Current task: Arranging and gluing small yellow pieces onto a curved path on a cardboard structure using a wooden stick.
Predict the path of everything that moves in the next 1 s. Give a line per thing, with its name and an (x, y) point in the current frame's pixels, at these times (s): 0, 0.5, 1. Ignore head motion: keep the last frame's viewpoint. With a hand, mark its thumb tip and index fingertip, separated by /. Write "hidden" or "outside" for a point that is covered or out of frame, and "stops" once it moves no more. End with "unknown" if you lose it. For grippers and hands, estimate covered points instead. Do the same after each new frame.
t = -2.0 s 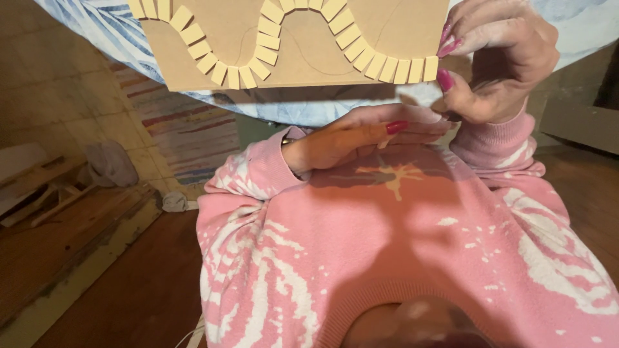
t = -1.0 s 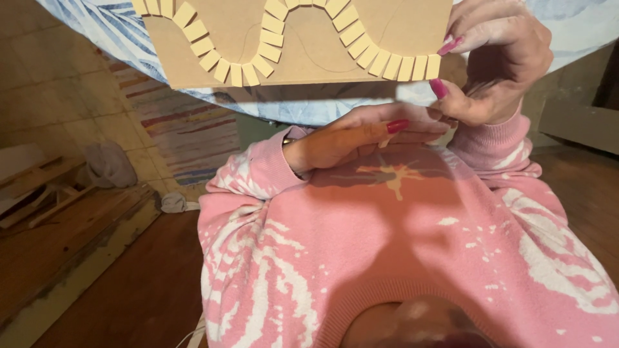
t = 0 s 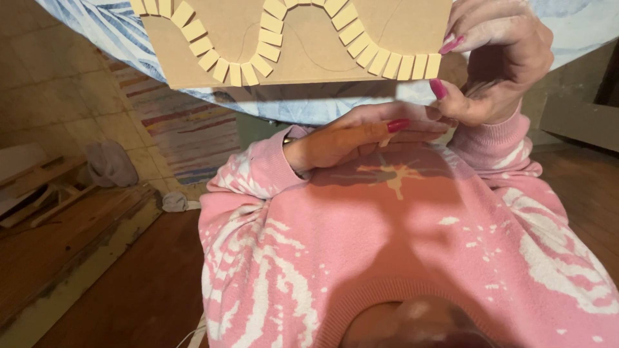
left hand: (393, 138)/(430, 117) (401, 117)/(437, 113) (448, 139)/(450, 113)
right hand: (435, 78)/(462, 38) (482, 74)/(505, 29) (430, 76)/(416, 84)

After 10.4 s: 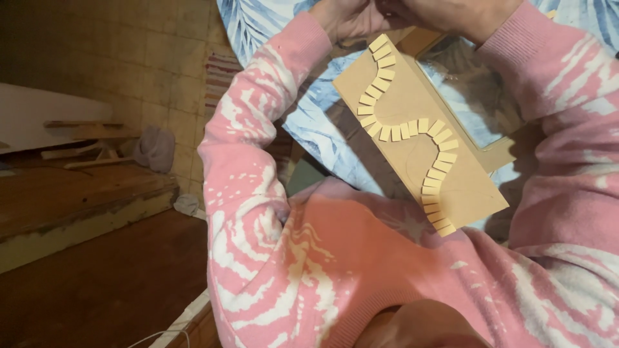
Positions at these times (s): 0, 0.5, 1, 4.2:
cardboard structure with a wavy path of yellow pieces: (421, 130) (421, 130) (421, 130) (430, 66)
handful of small yellow pieces: hidden hidden (322, 15) (330, 114)

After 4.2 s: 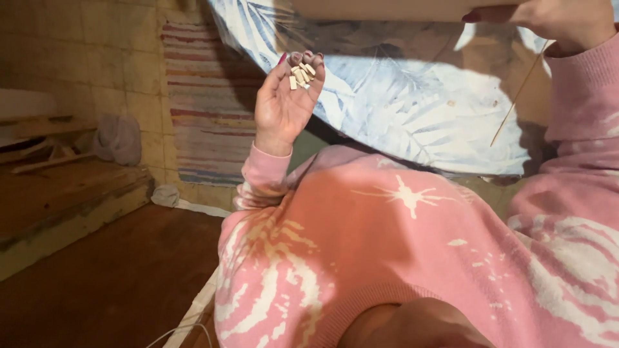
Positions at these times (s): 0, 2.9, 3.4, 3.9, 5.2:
cardboard structure with a wavy path of yellow pieces: (406, 8) outside stops
long thin wooden stick: (518, 93) (518, 93) (518, 93) (518, 93) (493, 83)
left hand: (282, 63)/(294, 60) (474, 127)/(442, 144) (459, 141)/(439, 142) (461, 143)/(439, 137) unknown

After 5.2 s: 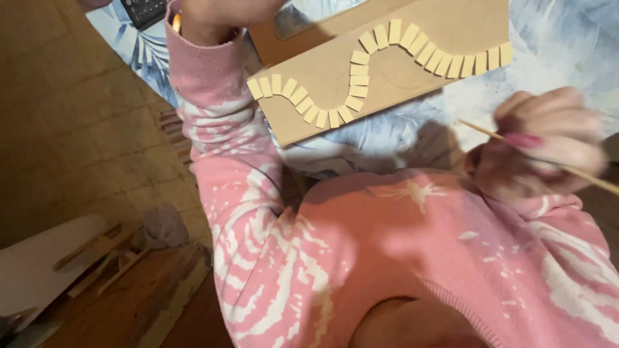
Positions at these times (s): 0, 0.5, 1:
long thin wooden stick: (566, 168) (475, 190) (480, 194)
right hand: (519, 179)/(525, 138) (433, 107)/(425, 94) (424, 118)/(423, 100)

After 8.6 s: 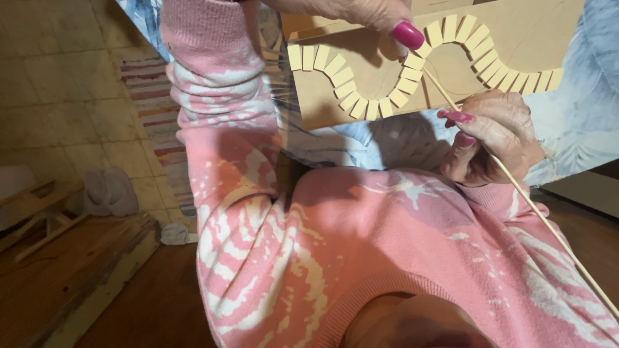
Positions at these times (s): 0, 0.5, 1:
right hand: (466, 120)/(459, 112) (464, 134)/(464, 123) (464, 131)/(462, 121)

